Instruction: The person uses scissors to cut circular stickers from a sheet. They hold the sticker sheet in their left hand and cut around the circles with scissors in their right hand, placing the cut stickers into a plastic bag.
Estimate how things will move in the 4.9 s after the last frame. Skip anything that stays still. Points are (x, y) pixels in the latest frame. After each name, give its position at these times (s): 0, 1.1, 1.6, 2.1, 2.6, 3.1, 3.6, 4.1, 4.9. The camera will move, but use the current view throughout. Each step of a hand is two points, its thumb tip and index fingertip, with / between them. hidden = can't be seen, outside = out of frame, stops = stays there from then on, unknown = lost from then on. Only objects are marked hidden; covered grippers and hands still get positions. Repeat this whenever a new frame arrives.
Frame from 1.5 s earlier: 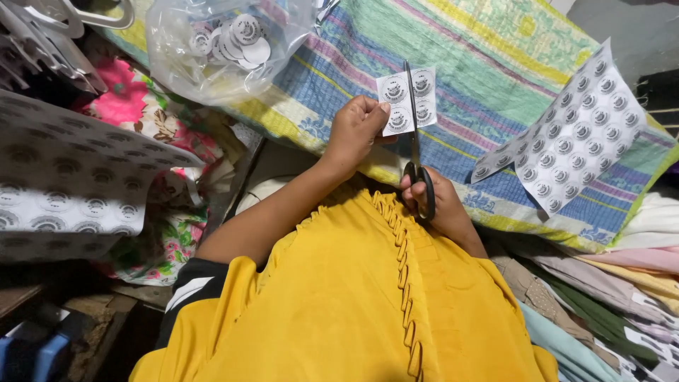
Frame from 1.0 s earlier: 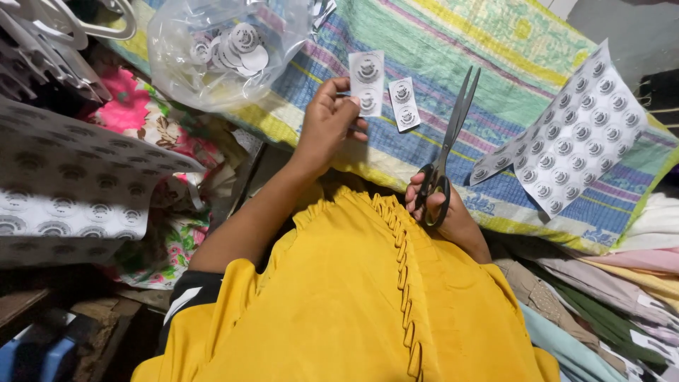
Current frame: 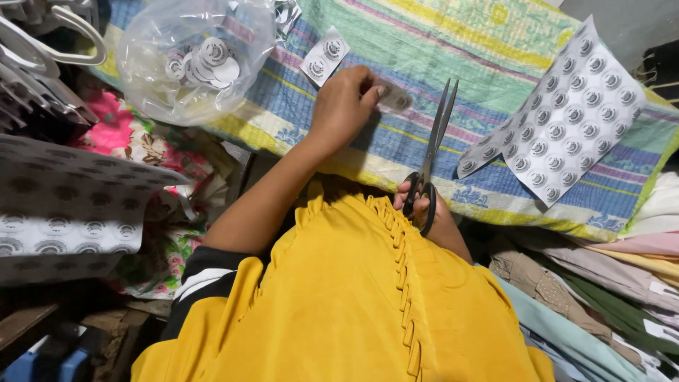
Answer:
black-handled scissors: (429, 162) (399, 147) (400, 145) (405, 141) (424, 147) (451, 146) (413, 129) (401, 159) (445, 47)
white logo sticker piece: (392, 94) (404, 97) (408, 95) (395, 87) (395, 87) (393, 92) (328, 73) (310, 96) outside
single square logo sticker: hidden hidden hidden (380, 95) (337, 19) (324, 8) stops
left hand: (377, 90)/(370, 91) (375, 95)/(375, 101) (374, 95)/(373, 102) (370, 95)/(370, 100) (335, 35)/(322, 10) (388, 94)/(384, 82) (329, 74)/(329, 60) (312, 87)/(314, 86) outside
right hand: (425, 202)/(400, 188) (397, 202)/(380, 176) (401, 195)/(384, 177) (399, 180)/(387, 178) (416, 186)/(397, 179) (440, 184)/(414, 169) (405, 168)/(386, 152) (400, 196)/(370, 182) (445, 101)/(399, 87)

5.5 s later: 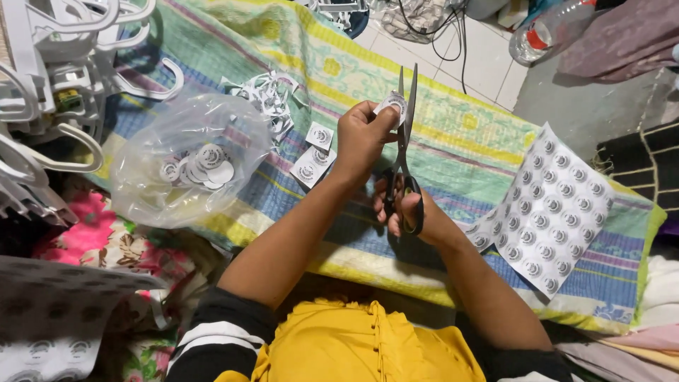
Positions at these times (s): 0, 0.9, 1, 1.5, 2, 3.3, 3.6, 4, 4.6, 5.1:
white logo sticker piece: (392, 108) (391, 109) (390, 109) (390, 109) (388, 110) (383, 107) (382, 106) (380, 105) stops
left hand: (399, 109)/(397, 117) (394, 111)/(392, 121) (393, 112)/(391, 121) (392, 113)/(390, 120) (392, 111)/(388, 119) (385, 110)/(382, 119) (385, 110)/(379, 121) (383, 107)/(379, 117) (379, 105)/(377, 114) (385, 103)/(383, 113)

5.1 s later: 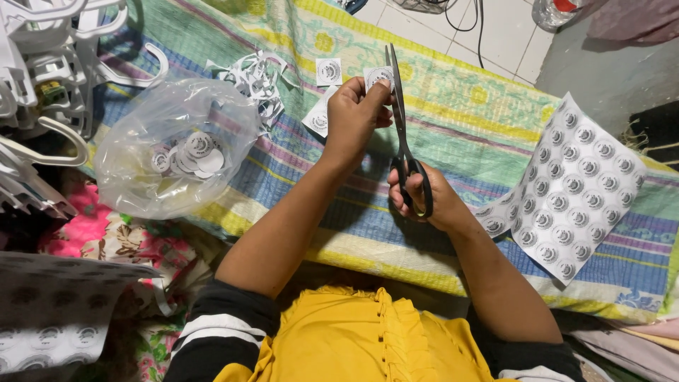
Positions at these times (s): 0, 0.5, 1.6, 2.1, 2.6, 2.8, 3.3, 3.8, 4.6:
white logo sticker piece: (379, 81) (388, 89) (389, 90) (390, 90) (390, 88) (388, 89) stops
left hand: (387, 83)/(385, 93) (395, 96)/(389, 105) stops
right hand: (417, 171)/(392, 179) (432, 176)/(394, 182) (429, 178)/(394, 182) (429, 175)/(396, 178) (430, 172)/(397, 176) (430, 173)/(397, 178) (429, 174)/(399, 179) (431, 174)/(400, 180) (432, 181)/(398, 181)

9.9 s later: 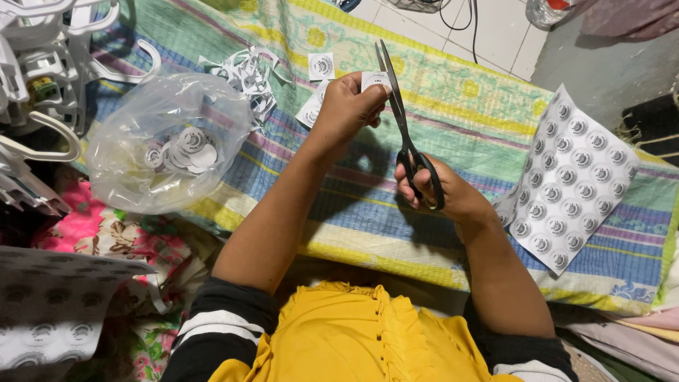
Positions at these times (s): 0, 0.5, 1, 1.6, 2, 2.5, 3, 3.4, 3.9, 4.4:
right hand: (422, 171)/(399, 178) (408, 171)/(391, 173) (414, 177)/(388, 180) (428, 177)/(391, 181) (425, 174)/(392, 179) (423, 176)/(396, 181) (422, 176)/(398, 182) (415, 172)/(394, 175) (423, 175)/(391, 181) (421, 172)/(393, 178)

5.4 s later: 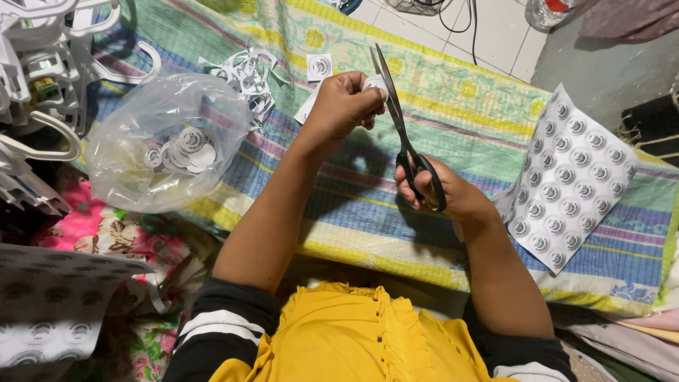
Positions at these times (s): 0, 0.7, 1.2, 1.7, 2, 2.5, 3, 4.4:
black-handled scissors: (402, 131) (401, 126) (401, 124) (398, 126) (397, 132) (399, 136) (426, 189) (415, 275)
white logo sticker piece: (375, 87) (375, 79) (379, 75) (374, 78) (375, 78) (380, 89) (414, 143) (409, 233)
left hand: (385, 97)/(376, 99) (385, 89)/(375, 93) (385, 80)/(380, 88) (383, 81)/(378, 89) (382, 82)/(377, 91) (389, 98)/(381, 103) (422, 153)/(413, 155) (407, 241)/(402, 245)
right hand: (423, 174)/(398, 180) (418, 169)/(396, 175) (407, 168)/(392, 170) (405, 165)/(389, 170) (416, 171)/(385, 178) (423, 173)/(389, 179) (437, 237)/(406, 223) (415, 331)/(396, 307)

